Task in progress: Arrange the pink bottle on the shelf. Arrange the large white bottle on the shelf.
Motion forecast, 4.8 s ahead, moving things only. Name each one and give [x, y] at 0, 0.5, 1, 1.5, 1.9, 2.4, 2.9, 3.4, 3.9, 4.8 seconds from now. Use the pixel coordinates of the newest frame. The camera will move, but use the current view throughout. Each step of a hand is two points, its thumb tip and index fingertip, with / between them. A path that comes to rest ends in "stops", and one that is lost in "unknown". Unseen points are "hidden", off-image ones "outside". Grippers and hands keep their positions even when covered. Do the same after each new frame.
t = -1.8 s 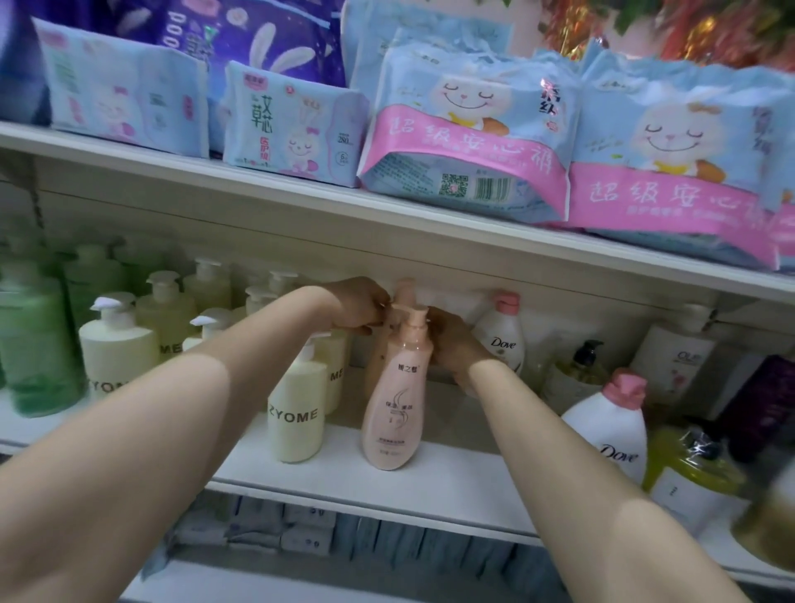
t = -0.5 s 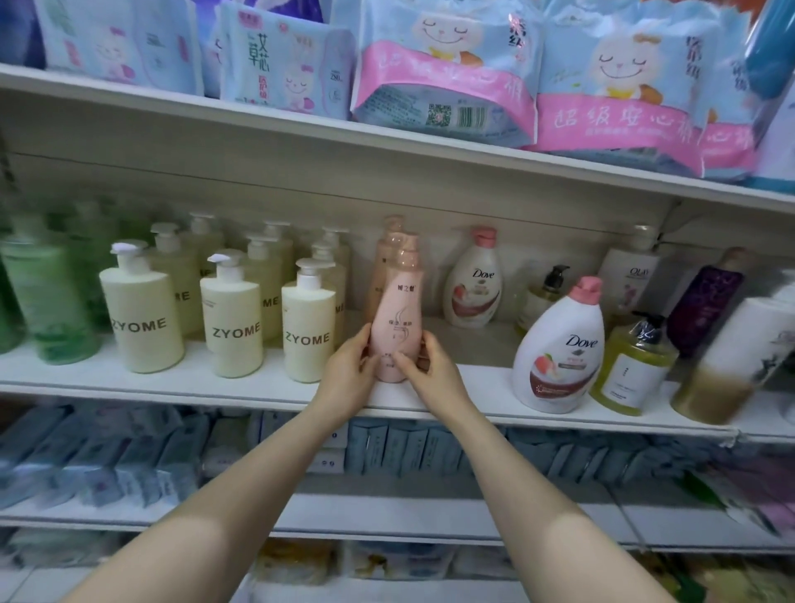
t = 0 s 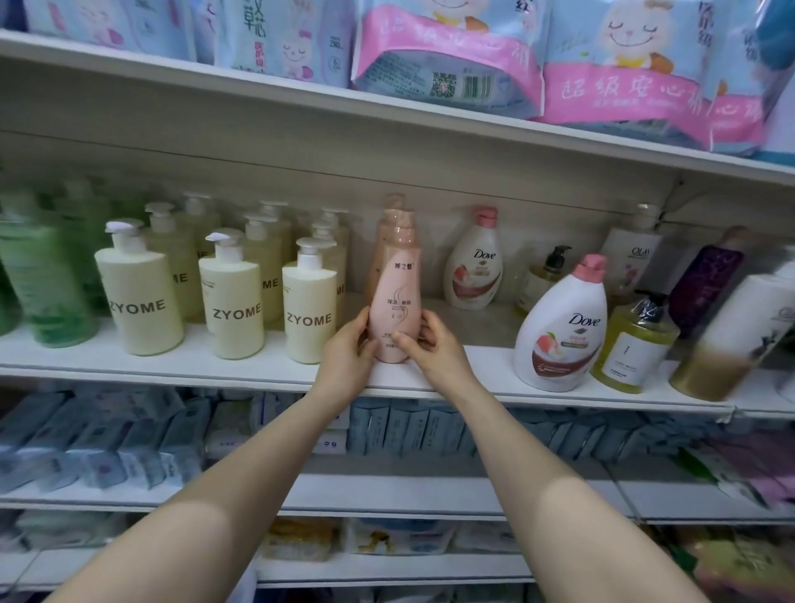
pink pump bottle: [396, 296] [393, 295] [381, 290] stops
white Dove pump bottle: [562, 331] [562, 331] [562, 331] [573, 356] [574, 333] [556, 324] [499, 315] [484, 312] [482, 310] [486, 317]
left hand: [376, 342]/[376, 306] [380, 342]/[370, 307] [530, 293]/[518, 252] [589, 308]/[560, 300] [588, 327]/[555, 279] [547, 356]/[530, 316] [489, 344]/[474, 308] [472, 350]/[465, 314] [467, 347]/[459, 312] [470, 197]/[474, 211]
right hand: [393, 339]/[407, 314] [401, 340]/[414, 310] [538, 270]/[536, 231] [568, 283]/[553, 244] [599, 277]/[605, 243] [573, 325]/[581, 296] [506, 347]/[521, 301] [494, 362]/[495, 323] [494, 366]/[495, 328] [519, 229]/[515, 221]

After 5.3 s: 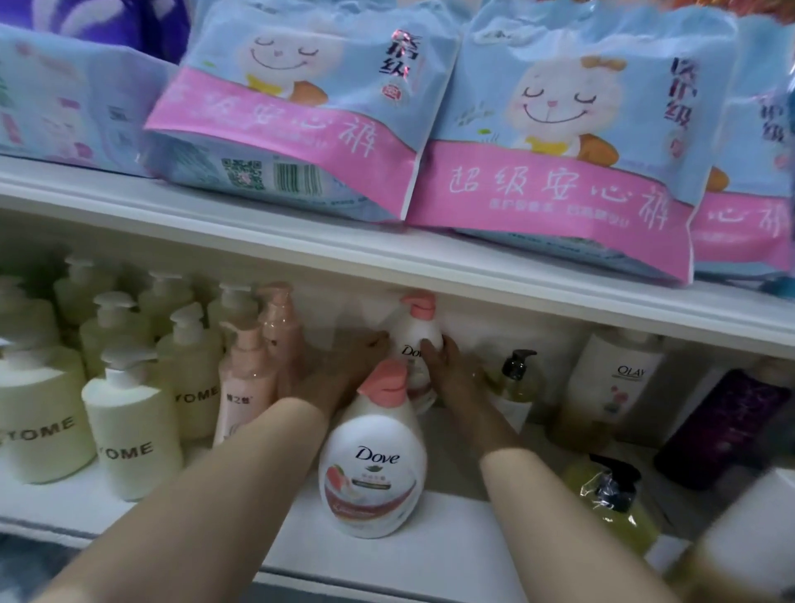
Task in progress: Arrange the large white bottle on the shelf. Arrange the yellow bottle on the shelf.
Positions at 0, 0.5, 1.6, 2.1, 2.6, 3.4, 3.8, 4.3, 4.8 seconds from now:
white Dove pump bottle: [373, 463] [373, 463] [374, 454] [372, 459] [369, 452] [362, 444] stops
white Dove pump bottle: [415, 348] [396, 347] [380, 351] stops
yellow bottle with black pump: [611, 510] [611, 510] [611, 510] [611, 510] [611, 510] [585, 518] [570, 505] [509, 481] [494, 478]
right hand: [415, 336]/[429, 340] [399, 356]/[405, 353] [431, 445]/[403, 442] [359, 505]/[400, 451] [361, 501]/[398, 452] [596, 570]/[666, 512] [580, 562]/[605, 502] [511, 534]/[531, 473] [505, 539]/[514, 473]

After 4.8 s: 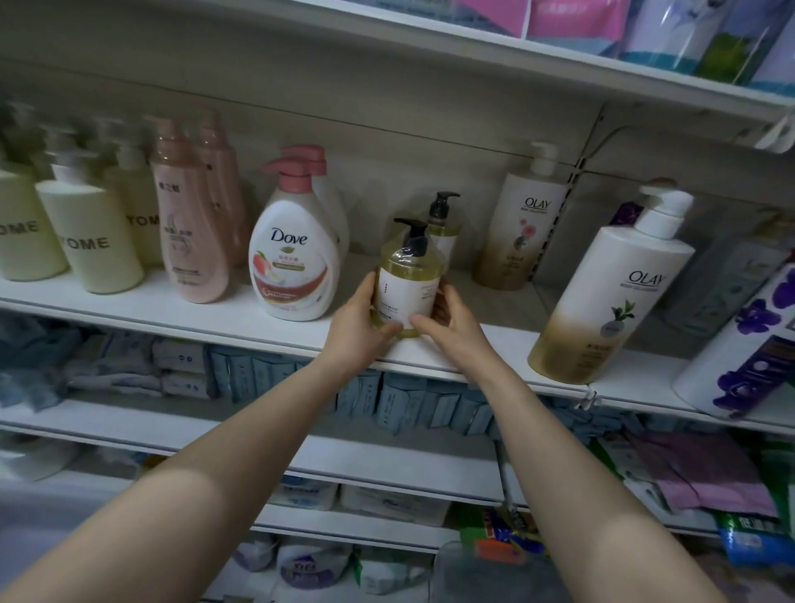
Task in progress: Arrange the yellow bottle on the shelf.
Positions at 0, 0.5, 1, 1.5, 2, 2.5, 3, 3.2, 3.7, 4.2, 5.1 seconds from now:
yellow bottle with black pump: [440, 233] [440, 233] [440, 233] [435, 236] [426, 234] [413, 228] [412, 229] [413, 228] [408, 238] stops
left hand: [402, 324]/[384, 270] [404, 325]/[381, 272] [387, 243]/[392, 234] [409, 182]/[417, 213] [403, 194]/[415, 224] [389, 192]/[402, 227] [383, 208]/[403, 238] [388, 224]/[403, 250] [381, 267]/[396, 276] [393, 296]/[387, 275] [392, 315]/[380, 283]
right hand: [408, 318]/[424, 279] [410, 316]/[427, 282] [448, 267]/[449, 257] [460, 216]/[447, 221] [452, 229]/[436, 236] [444, 237]/[428, 244] [441, 241]/[421, 251] [440, 244]/[418, 254] [441, 263]/[426, 269] [429, 281]/[424, 278] [441, 323]/[457, 295]

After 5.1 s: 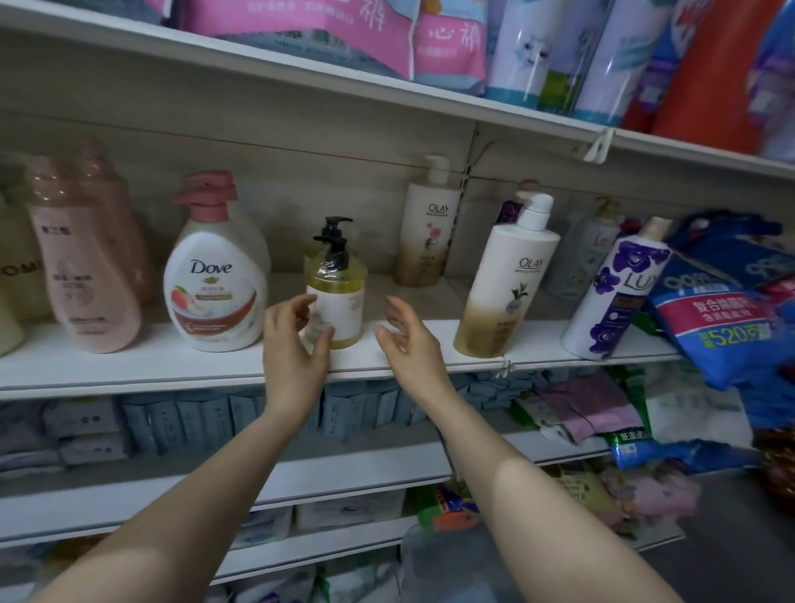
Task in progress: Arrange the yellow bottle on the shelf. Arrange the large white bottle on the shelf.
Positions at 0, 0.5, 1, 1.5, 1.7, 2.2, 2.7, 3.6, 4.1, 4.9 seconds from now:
white and gold Olay bottle with leaf print: [506, 285] [496, 282] [478, 282] [465, 273] [456, 270] [457, 267] [457, 268] [442, 273] stops
white Olay bottle with pink flower print: [426, 230] [426, 230] [426, 230] [426, 230] [426, 230] [426, 230] [426, 230] [426, 230] [436, 195] [427, 193]
left hand: [330, 328]/[313, 300] [501, 334]/[470, 289] [489, 348]/[463, 309] [471, 334]/[450, 300] [460, 329]/[442, 301] [458, 324]/[430, 291] [446, 317]/[436, 287] [404, 239]/[397, 224] [403, 201]/[401, 189] [436, 203]/[425, 194]
right hand: [376, 327]/[386, 299] [521, 325]/[542, 294] [499, 343]/[504, 305] [480, 332]/[485, 294] [471, 328]/[476, 292] [468, 321]/[476, 288] [459, 313]/[470, 286] [487, 231]/[466, 240] [459, 196]/[467, 180] [446, 197]/[442, 199]

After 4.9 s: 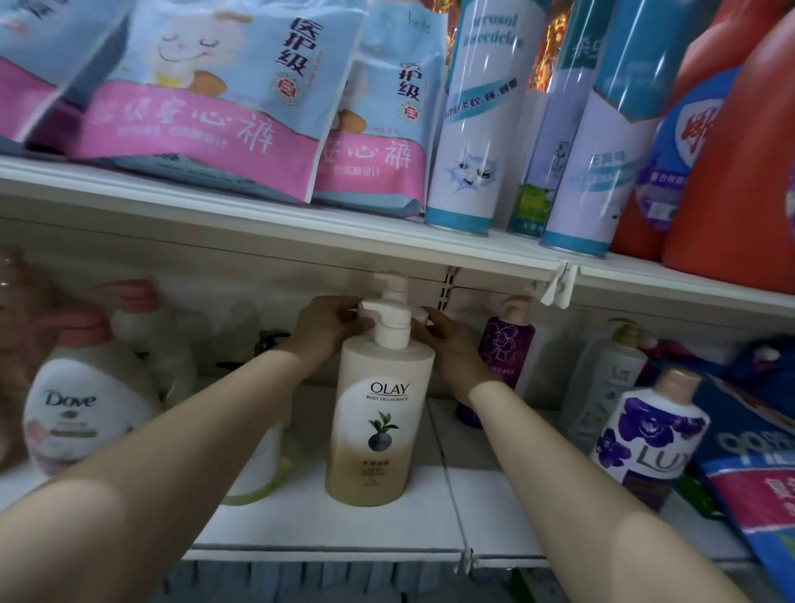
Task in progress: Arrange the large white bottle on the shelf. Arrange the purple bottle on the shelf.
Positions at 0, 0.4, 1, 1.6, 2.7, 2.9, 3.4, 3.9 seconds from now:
white Olay bottle with pink flower print: [393, 305] [378, 307] [372, 319] stops
left hand: [383, 325]/[378, 311] [350, 334]/[358, 313] [319, 389]/[353, 414] [323, 399]/[358, 413] [361, 476]/[349, 430] [360, 476]/[350, 434] [436, 509]/[404, 475] [494, 463]/[469, 426]
right hand: [401, 317]/[407, 314] [408, 331]/[411, 318] [417, 396]/[395, 405] [422, 406]/[395, 414] [375, 487]/[398, 439] [376, 485]/[397, 440] [466, 516]/[462, 459] [511, 463]/[519, 427]

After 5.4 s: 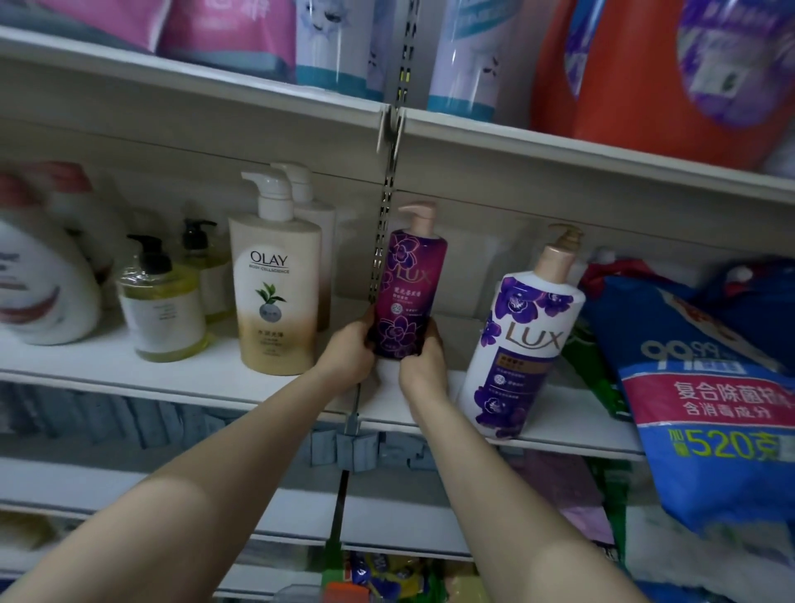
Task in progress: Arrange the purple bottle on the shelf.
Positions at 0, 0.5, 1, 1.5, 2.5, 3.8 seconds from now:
purple Lux pump bottle: [406, 290] [400, 305] stops
white Lux bottle with purple flowers: [520, 348] [520, 348] [520, 348] [520, 348] [513, 344] [496, 316]
left hand: [369, 349]/[380, 308] [357, 370]/[370, 322] [352, 384]/[364, 324] [360, 382]/[369, 324] [495, 413]/[490, 355] [479, 375]/[470, 332]
right hand: [397, 335]/[408, 317] [392, 353]/[403, 334] [401, 375]/[409, 336] [397, 368]/[411, 330] [502, 414]/[527, 369] [505, 368]/[513, 339]

